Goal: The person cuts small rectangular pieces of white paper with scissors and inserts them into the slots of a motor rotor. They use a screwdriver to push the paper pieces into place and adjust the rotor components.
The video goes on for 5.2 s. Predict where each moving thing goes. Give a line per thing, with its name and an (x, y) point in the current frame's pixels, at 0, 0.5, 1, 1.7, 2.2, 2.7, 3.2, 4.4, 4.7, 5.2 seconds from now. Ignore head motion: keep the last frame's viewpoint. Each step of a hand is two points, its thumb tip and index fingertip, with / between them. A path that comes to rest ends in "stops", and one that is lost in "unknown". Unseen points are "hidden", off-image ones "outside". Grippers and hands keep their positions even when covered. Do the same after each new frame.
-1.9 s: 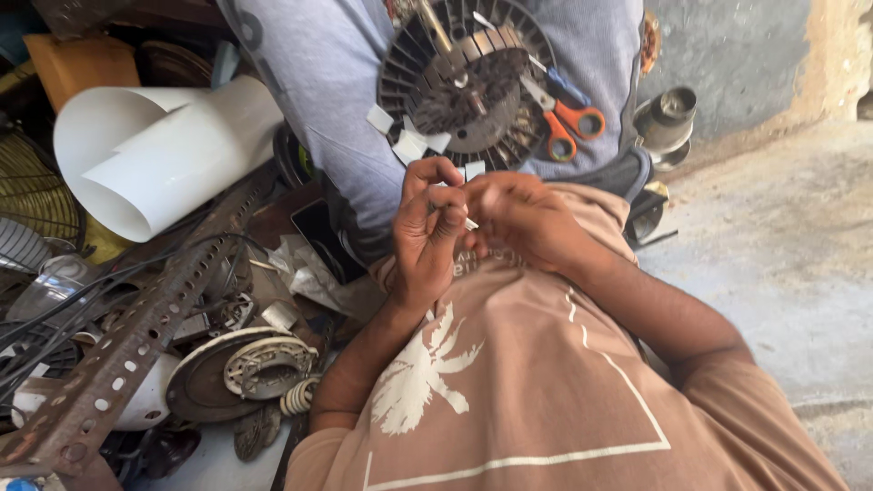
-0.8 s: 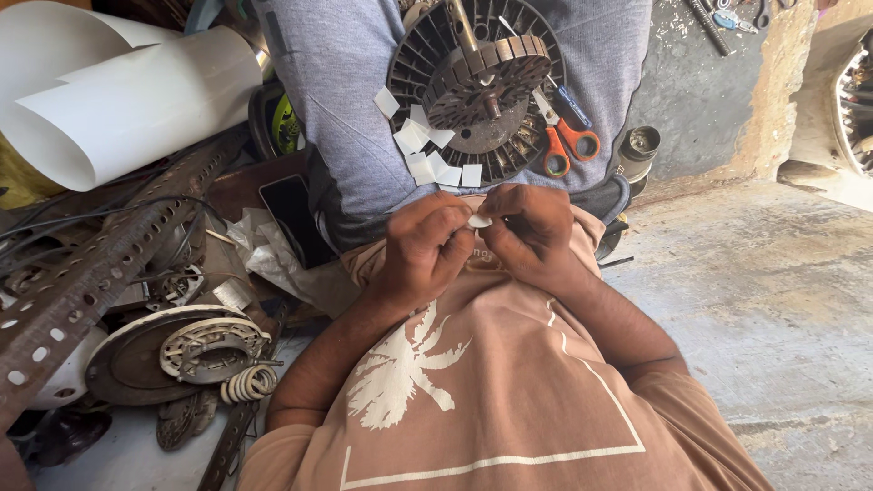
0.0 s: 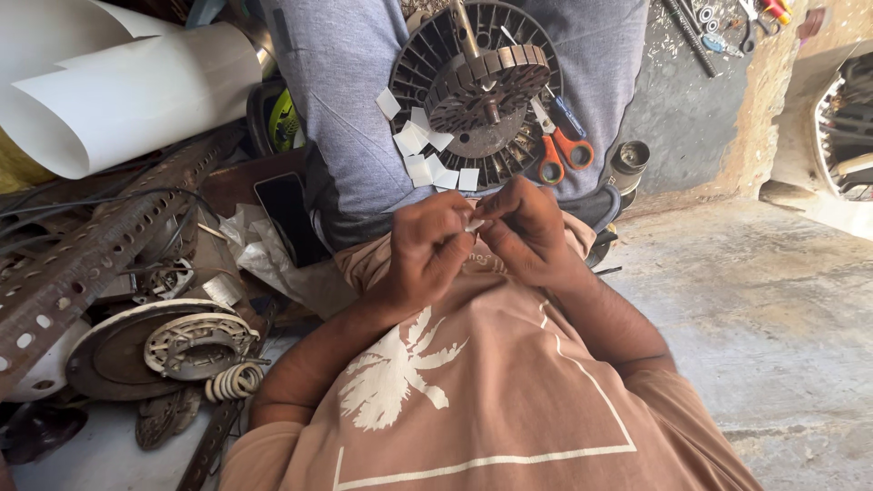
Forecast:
small folded white paper piece: (475, 224) (473, 234) (484, 230) (483, 227) (476, 222) (474, 187) (479, 157) hidden hidden hidden
left hand: (473, 228)/(462, 230) (469, 237)/(457, 236) (475, 244)/(456, 249) (474, 241)/(464, 235) (474, 228)/(458, 225) (474, 192)/(457, 189) (475, 162)/(459, 168) (449, 85)/(458, 61) (468, 97)/(454, 55) (473, 96)/(456, 59)
right hand: (489, 225)/(494, 222) (490, 233)/(493, 224) (493, 226)/(499, 214) (495, 230)/(504, 206) (488, 224)/(494, 215) (497, 191)/(496, 192) (478, 171)/(484, 139) (470, 98)/(492, 82) (485, 98)/(488, 77) (481, 100)/(492, 94)

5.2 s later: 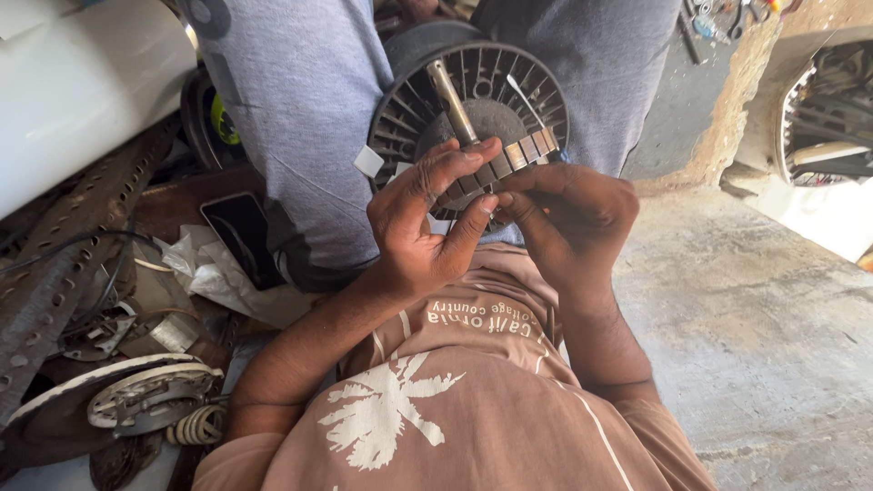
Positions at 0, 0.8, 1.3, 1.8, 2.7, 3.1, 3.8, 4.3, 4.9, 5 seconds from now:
slotted metal motor rotor with shaft: (491, 166) (489, 217) (489, 218) (489, 221) (489, 212) (499, 212) (492, 204) (492, 207) (484, 202) (480, 196)
left hand: (490, 198)/(476, 162) (476, 243)/(432, 184) (465, 238)/(445, 215) (470, 244)/(439, 232) (458, 236)/(427, 222) (462, 239)/(435, 218) (457, 226)/(429, 222) (464, 225)/(422, 181) (460, 212)/(424, 155) (461, 201)/(424, 150)
right hand: (497, 190)/(510, 186) (493, 209)/(523, 178) (485, 233)/(519, 195) (482, 249)/(525, 201) (489, 225)/(513, 199) (531, 201)/(536, 186) (502, 210)/(539, 193) (502, 210)/(543, 189) (488, 199)/(525, 160) (491, 194)/(529, 152)

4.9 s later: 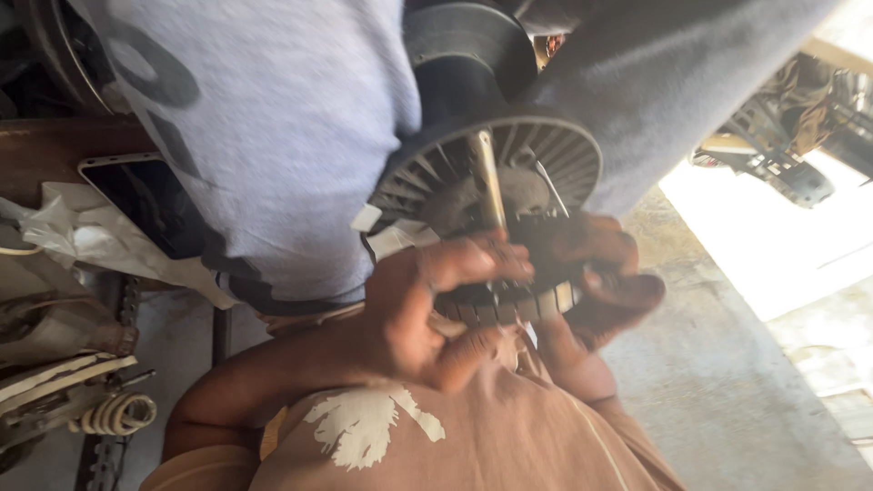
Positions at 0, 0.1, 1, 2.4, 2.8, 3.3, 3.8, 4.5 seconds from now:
slotted metal motor rotor with shaft: (509, 277) (509, 272) (576, 316) (576, 344) (565, 337) (580, 365) (576, 352) (563, 342)
blue-handled screwdriver: (554, 191) (554, 191) (605, 242) (547, 352) (593, 383) (556, 357) (535, 368) (655, 301)
small folded white paper piece: hidden hidden hidden (564, 351) (556, 340) (569, 370) (555, 357) hidden
left hand: (506, 321)/(485, 261) (510, 309)/(486, 257) (551, 332)/(541, 292) (550, 362)/(539, 338) (534, 350)/(524, 333) (559, 367)/(566, 357) (545, 363)/(561, 322) (549, 354)/(546, 323)
right hand: (532, 298)/(594, 275) (536, 292)/(601, 268) (607, 266)/(640, 259) (530, 404)/(578, 386) (596, 436)/(607, 412) (557, 400)/(587, 380) (541, 423)/(556, 393) (689, 403)/(668, 349)

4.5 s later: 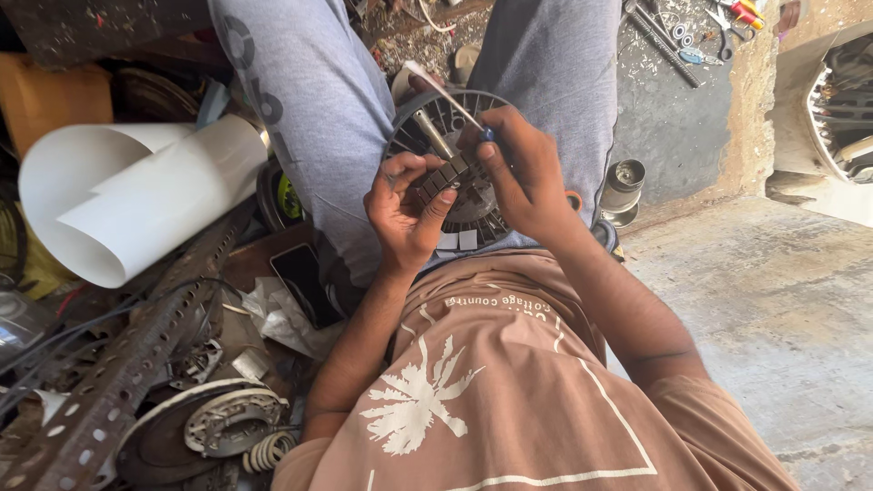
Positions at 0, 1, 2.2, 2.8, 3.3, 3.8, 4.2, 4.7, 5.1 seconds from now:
slotted metal motor rotor with shaft: (454, 177) (469, 218) (453, 215) (448, 207) (464, 202) (476, 204) (476, 200) (480, 189) (486, 175)
blue-handled screwdriver: (473, 123) (598, 173) (594, 164) (673, 158) (607, 224) (561, 259) (569, 253) (527, 236) (528, 233)
left hand: (452, 189)/(423, 158) (480, 264)/(445, 221) (464, 249)/(436, 209) (465, 239)/(433, 204) (463, 218)/(440, 180) (471, 220)/(464, 191) (471, 218)/(466, 189) (484, 202)/(477, 170) (485, 196)/(481, 164)
right hand: (480, 142)/(473, 132) (609, 161)/(610, 151) (623, 129)/(595, 94) (706, 138)/(686, 128) (623, 231)/(600, 214) (537, 244)/(547, 237) (536, 230)/(541, 230) (505, 203)/(505, 190) (504, 186)/(503, 184)

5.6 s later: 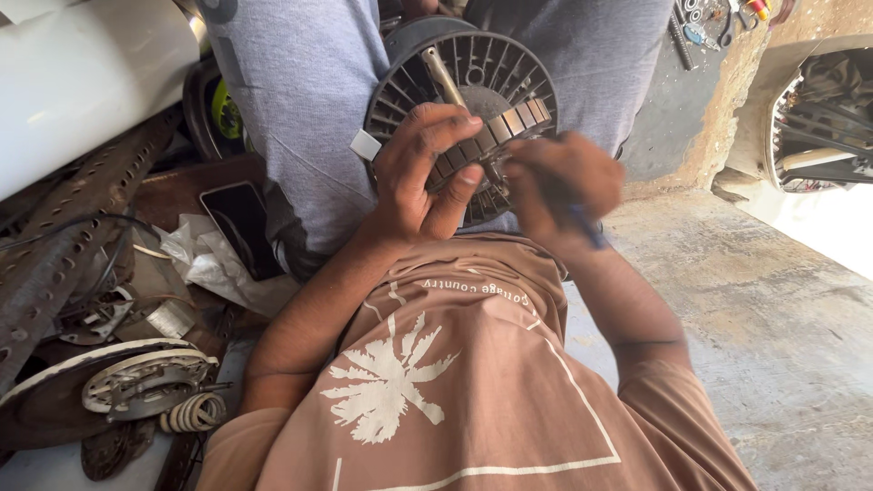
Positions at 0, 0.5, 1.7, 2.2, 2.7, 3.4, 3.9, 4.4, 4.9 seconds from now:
slotted metal motor rotor with shaft: (487, 139) (482, 185) (491, 204) (449, 163) (468, 162) (476, 156) (484, 163) stops
blue-handled screwdriver: (559, 198) (575, 215) (610, 292) (552, 204) (551, 219) (551, 204) (617, 279) (540, 269) (506, 275)
left hand: (478, 166)/(470, 121) (489, 229)/(451, 187) (449, 221)/(433, 176) (448, 189)/(423, 122) (481, 176)/(440, 101) (484, 167)/(433, 110) (468, 184)/(433, 107) (468, 185)/(445, 121) (468, 188)/(449, 116)
right hand: (508, 159)/(518, 150) (499, 199)/(519, 174) (560, 240)/(567, 209) (491, 174)/(504, 128) (484, 162)/(495, 165) (498, 161)/(512, 157) (591, 240)/(568, 229) (515, 230)/(518, 219) (481, 230)/(492, 226)

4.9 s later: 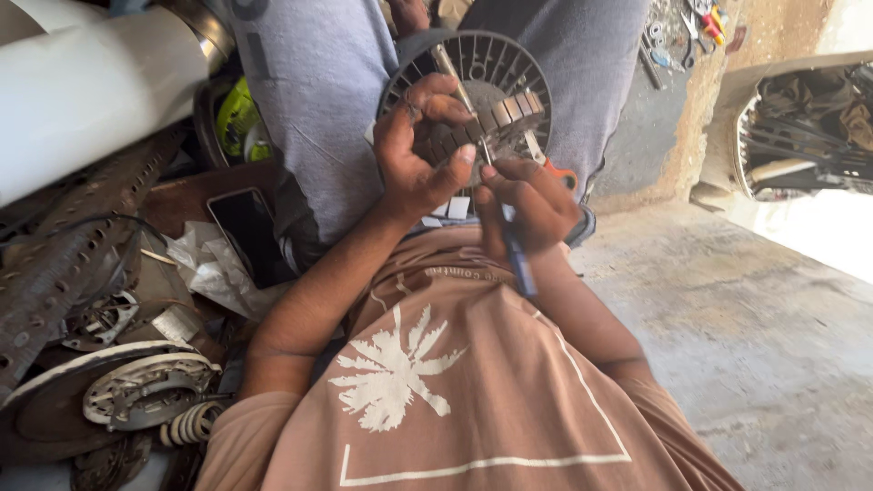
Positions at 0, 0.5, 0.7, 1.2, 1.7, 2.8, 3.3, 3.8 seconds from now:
slotted metal motor rotor with shaft: (480, 128) (485, 129) (485, 128) (486, 125) (485, 124) (484, 146) (488, 137) (485, 144)
blue-handled screwdriver: (506, 221) (556, 206) (552, 203) (520, 216) (607, 243) (554, 138) (580, 118) hidden
left hand: (468, 147)/(451, 81) (469, 148)/(461, 106) (469, 146)/(461, 106) (471, 143)/(460, 96) (464, 152)/(451, 93) (492, 189)/(481, 159) (486, 172)/(471, 147) (365, 130)/(357, 105)
right hand: (482, 180)/(491, 178) (522, 156)/(528, 165) (520, 156)/(526, 170) (501, 171)/(503, 176) (531, 182)/(534, 184) (556, 140)/(535, 154) (601, 106)/(557, 99) (550, 117)/(535, 93)

